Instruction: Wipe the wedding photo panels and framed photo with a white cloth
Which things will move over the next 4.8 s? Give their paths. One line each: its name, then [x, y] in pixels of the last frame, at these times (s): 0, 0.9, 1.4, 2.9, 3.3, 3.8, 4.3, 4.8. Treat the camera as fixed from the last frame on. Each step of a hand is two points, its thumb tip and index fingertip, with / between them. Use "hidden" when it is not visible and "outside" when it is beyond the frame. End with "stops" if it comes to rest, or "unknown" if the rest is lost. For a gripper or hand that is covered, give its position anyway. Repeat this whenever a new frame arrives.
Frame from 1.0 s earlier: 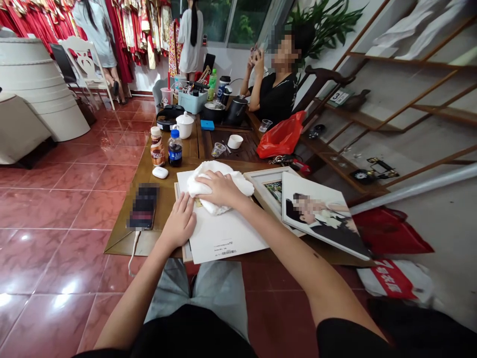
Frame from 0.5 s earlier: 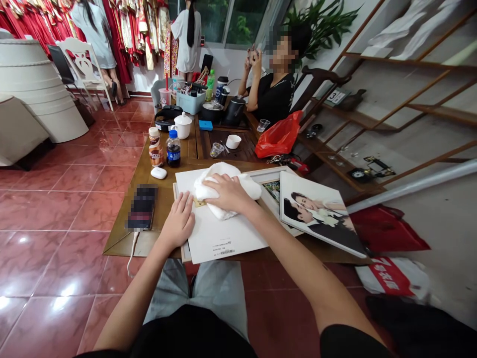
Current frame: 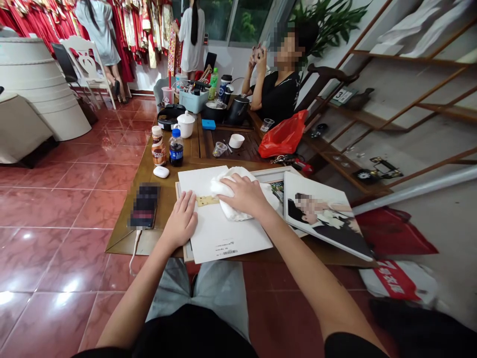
white cloth: [240, 194] [231, 222] [229, 234] [264, 247] [234, 248] [242, 232] [223, 175] [243, 209]
right hand: [217, 195]/[218, 183] [208, 237]/[204, 216] [201, 255]/[198, 230] [231, 252]/[233, 232] [202, 275]/[203, 243] [211, 245]/[209, 221] [207, 177]/[207, 164] [227, 216]/[220, 198]

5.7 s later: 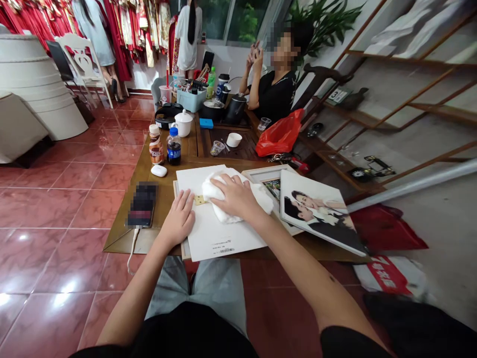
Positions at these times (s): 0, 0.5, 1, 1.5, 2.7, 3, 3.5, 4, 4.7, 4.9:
white cloth: [235, 195] [217, 178] [221, 199] [230, 240] [248, 226] [242, 230] [246, 237] [256, 238] [275, 252] [274, 247]
right hand: [210, 197]/[210, 181] [197, 186]/[193, 173] [209, 212]/[201, 194] [222, 281]/[208, 247] [222, 238]/[219, 216] [213, 249]/[209, 224] [221, 256]/[215, 231] [230, 251]/[225, 228] [250, 253]/[248, 233] [243, 241]/[243, 222]

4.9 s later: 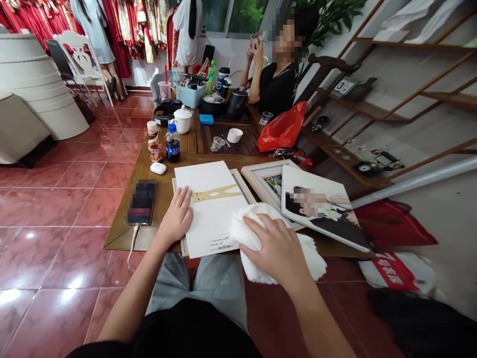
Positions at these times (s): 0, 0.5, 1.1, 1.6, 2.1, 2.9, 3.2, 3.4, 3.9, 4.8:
white cloth: [272, 244] [283, 215] [320, 194] [348, 195] stops
dark wedding photo panel with white back: [214, 205] [220, 205] [218, 203] [219, 205] [229, 204] [237, 204] [248, 206] [260, 207] [306, 206] [265, 194]
left hand: [190, 208]/[193, 190] [188, 201]/[192, 192] [202, 164]/[201, 164] [203, 162]/[197, 169] [201, 163]/[198, 168] [206, 157]/[201, 163] [211, 152]/[206, 160] [218, 151]/[214, 160] [228, 153]/[231, 149] [211, 150]/[224, 151]
right hand: [243, 238]/[243, 219] [266, 214]/[275, 194] [283, 184]/[291, 174] [266, 249]/[263, 262] [239, 247]/[228, 257] [241, 248]/[232, 247] [246, 249]/[245, 231] [255, 247]/[253, 229] [287, 258]/[297, 238] [273, 247]/[268, 226]

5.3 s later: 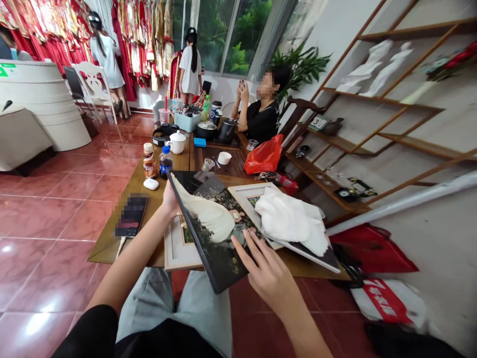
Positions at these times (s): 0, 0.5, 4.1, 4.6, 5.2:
white cloth: [291, 218] [291, 218] hidden hidden [244, 217]
dark wedding photo panel with white back: [218, 225] [232, 225] [293, 217] [289, 219] [289, 219]
left hand: [175, 173]/[191, 173] [191, 199]/[197, 192] [259, 205]/[246, 204] [227, 191]/[222, 191] [175, 195]/[168, 187]
right hand: [255, 259]/[234, 239] [278, 242]/[263, 225] unknown

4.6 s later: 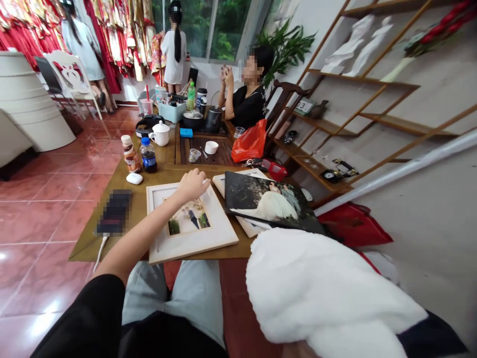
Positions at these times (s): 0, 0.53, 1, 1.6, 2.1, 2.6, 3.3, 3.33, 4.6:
white cloth: hidden [223, 205] [187, 208] [190, 219] [185, 227] [190, 216] [184, 226] [184, 226] [200, 220]
left hand: [209, 181]/[204, 182] [157, 189]/[151, 182] [166, 186]/[165, 186] [172, 188]/[170, 189] [175, 191]/[168, 192] stops

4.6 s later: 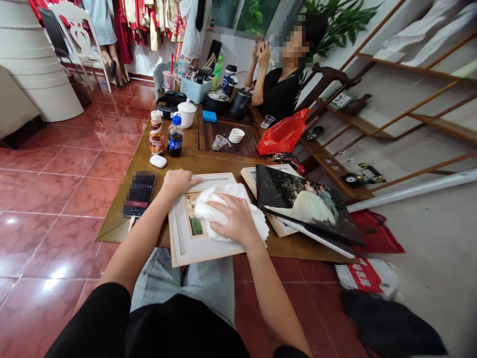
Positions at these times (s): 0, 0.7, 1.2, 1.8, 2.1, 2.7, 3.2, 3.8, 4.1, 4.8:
white cloth: [230, 212] [243, 220] [250, 223] [250, 236] [258, 238] [203, 254] [256, 243] [240, 246] [250, 244] [255, 241]
right hand: [212, 221]/[207, 205] [223, 229]/[216, 216] [228, 227]/[222, 215] [228, 239]/[222, 226] [239, 237]/[235, 222] [178, 279]/[175, 249] [237, 249]/[236, 233] [218, 257]/[216, 237] [228, 252]/[228, 235] [235, 246]/[234, 230]

